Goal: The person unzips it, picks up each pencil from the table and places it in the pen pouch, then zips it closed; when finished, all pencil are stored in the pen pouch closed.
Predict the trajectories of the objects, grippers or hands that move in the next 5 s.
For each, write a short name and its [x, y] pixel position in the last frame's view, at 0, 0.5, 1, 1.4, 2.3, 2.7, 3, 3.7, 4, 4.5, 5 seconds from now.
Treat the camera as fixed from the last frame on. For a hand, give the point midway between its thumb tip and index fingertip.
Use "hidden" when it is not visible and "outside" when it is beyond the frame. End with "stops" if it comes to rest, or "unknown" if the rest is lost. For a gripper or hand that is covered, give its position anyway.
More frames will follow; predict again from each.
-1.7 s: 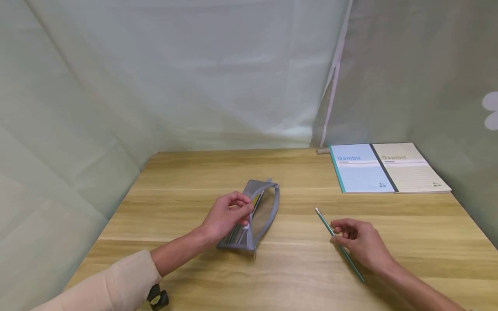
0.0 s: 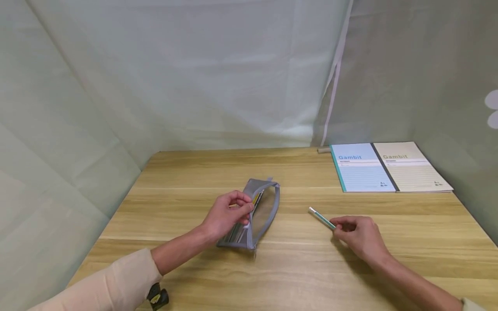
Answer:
teal pencil: [333, 227] [335, 223] [335, 221] [328, 212] [293, 205] [282, 205] [274, 208] [263, 213] [261, 213] [260, 211] [256, 213]
right hand: [327, 229] [327, 226] [323, 215] [319, 203] [288, 195] [279, 197] [269, 203] [258, 212] [256, 213] [254, 208] [253, 209]

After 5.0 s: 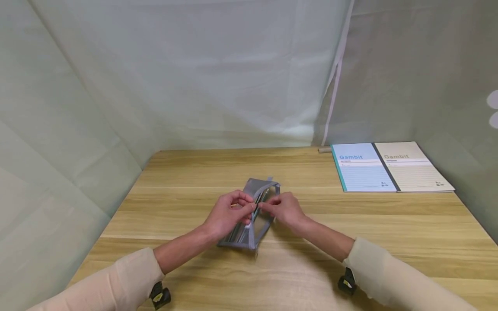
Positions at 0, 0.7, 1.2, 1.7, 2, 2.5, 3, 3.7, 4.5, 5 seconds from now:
gray mesh pen pouch: [252, 215] [254, 214] [259, 214] [262, 217] [265, 222] [265, 224] [268, 226] [271, 221] [281, 210] [281, 207]
left hand: [246, 206] [243, 202] [244, 202] [247, 208] [251, 216] [244, 233] [234, 257] [244, 250] [243, 234] [244, 231]
right hand: [254, 209] [273, 204] [274, 206] [274, 209] [275, 213] [276, 215] [281, 211] [285, 207] [286, 213] [259, 231]

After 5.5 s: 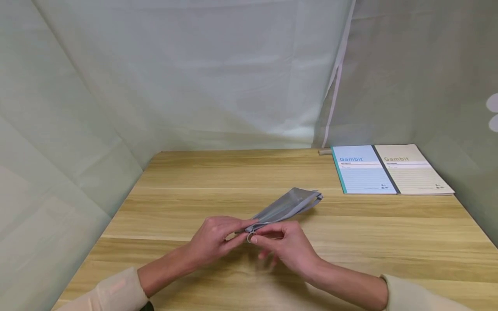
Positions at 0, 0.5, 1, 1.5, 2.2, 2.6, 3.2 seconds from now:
gray mesh pen pouch: [285, 209] [284, 209] [282, 209] [275, 212] [272, 215] [274, 220] hidden
left hand: [246, 229] [245, 230] [246, 232] [236, 229] [226, 228] [224, 225] unknown
right hand: [243, 238] [245, 237] [250, 235] [272, 224] [303, 212] [319, 212] unknown

